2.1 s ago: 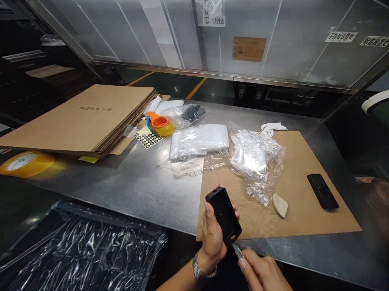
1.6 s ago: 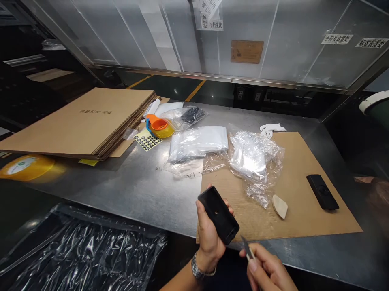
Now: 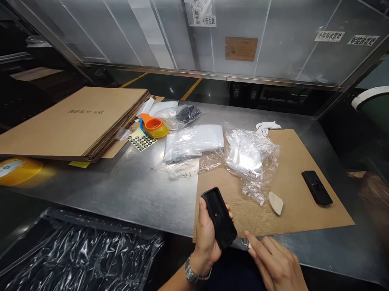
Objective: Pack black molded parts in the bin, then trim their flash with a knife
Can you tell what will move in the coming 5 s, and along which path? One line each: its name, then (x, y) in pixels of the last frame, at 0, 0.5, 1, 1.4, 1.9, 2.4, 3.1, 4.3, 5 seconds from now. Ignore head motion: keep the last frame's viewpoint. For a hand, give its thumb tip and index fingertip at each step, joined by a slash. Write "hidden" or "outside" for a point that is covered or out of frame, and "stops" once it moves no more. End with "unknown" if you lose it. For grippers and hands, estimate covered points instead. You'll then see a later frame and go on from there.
black molded plastic shell: (219, 218) (224, 222) (226, 220) (219, 215) (211, 216) (212, 216) (233, 226) (245, 254) (242, 250)
cream utility knife: (248, 245) (250, 247) (249, 247) (248, 251) (237, 253) (237, 249) (271, 220) (276, 222) (276, 222)
left hand: (204, 196)/(226, 202) (212, 198)/(223, 192) (214, 199)/(223, 189) (197, 203)/(208, 187) (185, 219)/(194, 191) (190, 220)/(194, 193) (224, 201)/(241, 213) (242, 217)/(259, 244) (234, 216)/(256, 246)
right hand: (255, 250)/(246, 233) (255, 248)/(261, 261) (253, 250)/(256, 262) (246, 260)/(239, 246) (252, 259)/(239, 241) (254, 260)/(239, 238) (268, 218)/(257, 203) (244, 245)/(248, 239) (252, 247)/(251, 215)

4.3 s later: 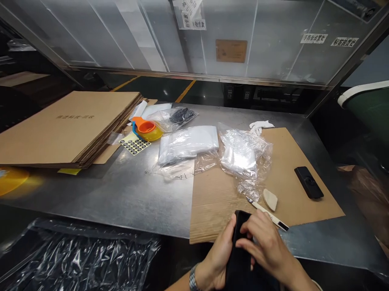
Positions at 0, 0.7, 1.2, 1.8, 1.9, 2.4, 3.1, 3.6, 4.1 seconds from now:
black molded plastic shell: (239, 249) (237, 246) (239, 249) (229, 219) (234, 216) (233, 206) (233, 215) stops
small clear plastic bag: hidden hidden hidden hidden hidden (250, 165) (256, 163) (254, 168) (240, 191)
left hand: (236, 215)/(254, 239) (229, 214)/(251, 241) (231, 216)/(252, 248) (224, 198)/(235, 208) (231, 197)/(237, 201) (228, 195)/(224, 183) (256, 165)/(253, 152) (251, 167)/(251, 158) (242, 189)/(238, 196)
right hand: (238, 241)/(242, 235) (246, 243)/(246, 211) (247, 217)/(248, 244) (256, 205)/(250, 197) (261, 184)/(255, 181) (251, 170)/(250, 176) (265, 161)/(260, 167) (262, 168)/(263, 174) (239, 196)/(247, 199)

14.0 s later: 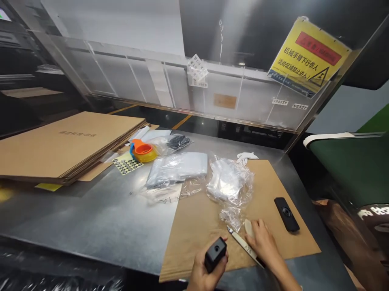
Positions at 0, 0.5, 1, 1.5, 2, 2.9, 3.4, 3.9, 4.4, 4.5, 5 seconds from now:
cream utility knife: (246, 247) (246, 247) (246, 247) (246, 247) (246, 247) (246, 247) (246, 247) (246, 247) (240, 241) (239, 239) (246, 239)
black molded plastic shell: (215, 255) (220, 287) (220, 279) (220, 271) (211, 260) (215, 261) (212, 260) (214, 258) (210, 261) (212, 258) (218, 259)
beige wedge sponge: (249, 229) (235, 267) (222, 285) (232, 255) (224, 264) (210, 280) outside (258, 229) stops
left hand: (224, 256)/(224, 240) (234, 289)/(232, 288) outside (229, 281)/(233, 254) (196, 230)/(214, 223) (206, 237)/(223, 245) (206, 236)/(215, 246) (210, 238)/(208, 225) (217, 244)/(210, 233) (218, 245)/(208, 230) (225, 258)/(216, 235)
right hand: (251, 230)/(250, 223) (234, 289)/(223, 256) outside/(217, 265) (234, 270)/(226, 241) unknown

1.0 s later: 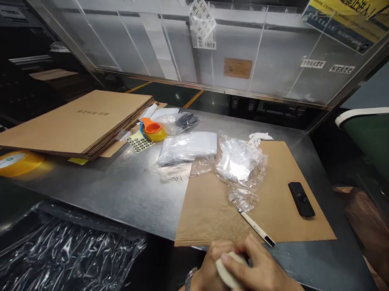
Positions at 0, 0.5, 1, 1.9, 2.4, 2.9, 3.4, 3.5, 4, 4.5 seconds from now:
cream utility knife: (256, 227) (256, 227) (256, 227) (256, 227) (256, 227) (256, 227) (250, 224) (249, 221) (256, 223) (259, 258)
black molded plastic shell: (228, 255) (228, 249) (220, 237) (224, 238) (221, 236) (223, 236) (219, 237) (221, 235) (227, 236) (234, 262)
beige wedge sponge: (230, 270) (241, 242) (233, 248) (218, 258) (222, 269) (270, 213) stops
left hand: (244, 274)/(235, 274) (237, 264)/(242, 238) (205, 210)/(223, 204) (215, 218)/(232, 226) (215, 216)/(224, 226) (219, 220)/(217, 206) (226, 227)/(219, 213) (227, 226)/(217, 210) (234, 239)/(225, 216) (242, 277)/(236, 237)
right hand: (240, 277)/(225, 251) (244, 256)/(236, 227) unknown

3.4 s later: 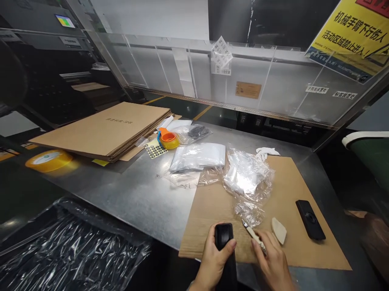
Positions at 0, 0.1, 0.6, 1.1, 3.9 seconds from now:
cream utility knife: (257, 239) (255, 236) (261, 234) (263, 256) hidden
black molded plastic shell: (226, 251) (226, 248) (233, 249) (240, 277) (213, 236)
left hand: (234, 238)/(226, 224) (234, 238)/(224, 221) (241, 252)/(232, 227) outside/(243, 251) (199, 223)/(205, 208)
right hand: (254, 243)/(252, 234) (254, 238)/(255, 231) (263, 240)/(258, 243) (252, 273)/(247, 268) unknown

